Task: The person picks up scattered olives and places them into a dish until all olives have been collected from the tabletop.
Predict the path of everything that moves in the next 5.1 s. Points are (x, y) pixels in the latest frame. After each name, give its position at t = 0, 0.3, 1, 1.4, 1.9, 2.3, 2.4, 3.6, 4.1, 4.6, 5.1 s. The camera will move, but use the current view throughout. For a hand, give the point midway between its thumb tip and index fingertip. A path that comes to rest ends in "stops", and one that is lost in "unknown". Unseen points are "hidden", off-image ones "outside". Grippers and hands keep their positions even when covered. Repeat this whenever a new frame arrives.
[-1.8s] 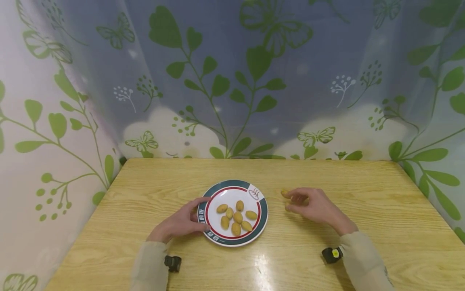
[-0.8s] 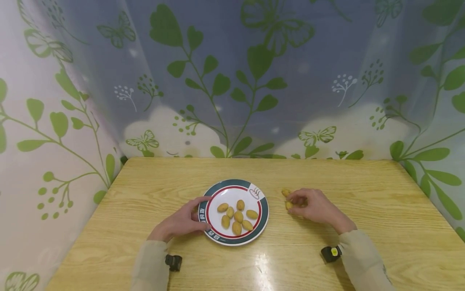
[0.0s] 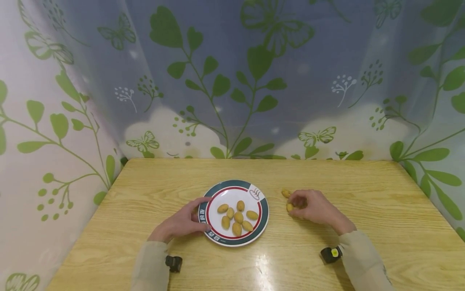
small yellow-green olive: (290, 207) (290, 208) (289, 207) (289, 207) (284, 205) (279, 203) (277, 203) (258, 204) (252, 205) stops
right hand: (286, 206) (286, 206) (284, 205) (284, 206) (280, 204) (276, 202) (274, 202) (255, 203) (250, 204) stops

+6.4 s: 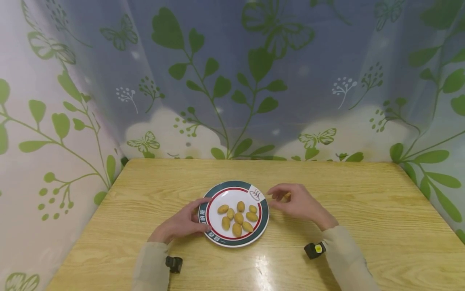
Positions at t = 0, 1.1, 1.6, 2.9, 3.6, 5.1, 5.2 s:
right hand: (268, 197) (281, 192) (284, 191) (284, 193) (285, 192) (278, 190) (277, 190)

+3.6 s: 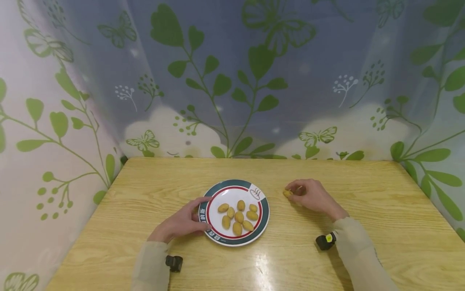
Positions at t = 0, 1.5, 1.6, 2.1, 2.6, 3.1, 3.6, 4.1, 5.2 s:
yellow-green olive: (288, 193) (281, 190) (279, 190) (276, 190) (271, 190) (265, 191) (258, 191) (251, 192) (235, 197)
right hand: (286, 191) (279, 189) (278, 189) (273, 189) (268, 189) (263, 190) (257, 190) (250, 191) (235, 196)

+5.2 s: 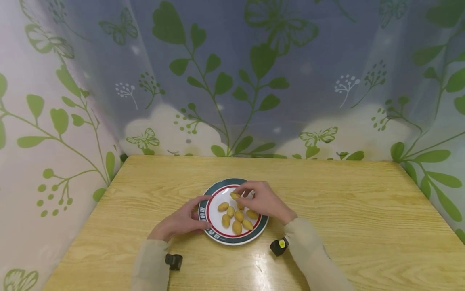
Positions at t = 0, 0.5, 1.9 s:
right hand: (236, 195) (233, 198) (249, 194)

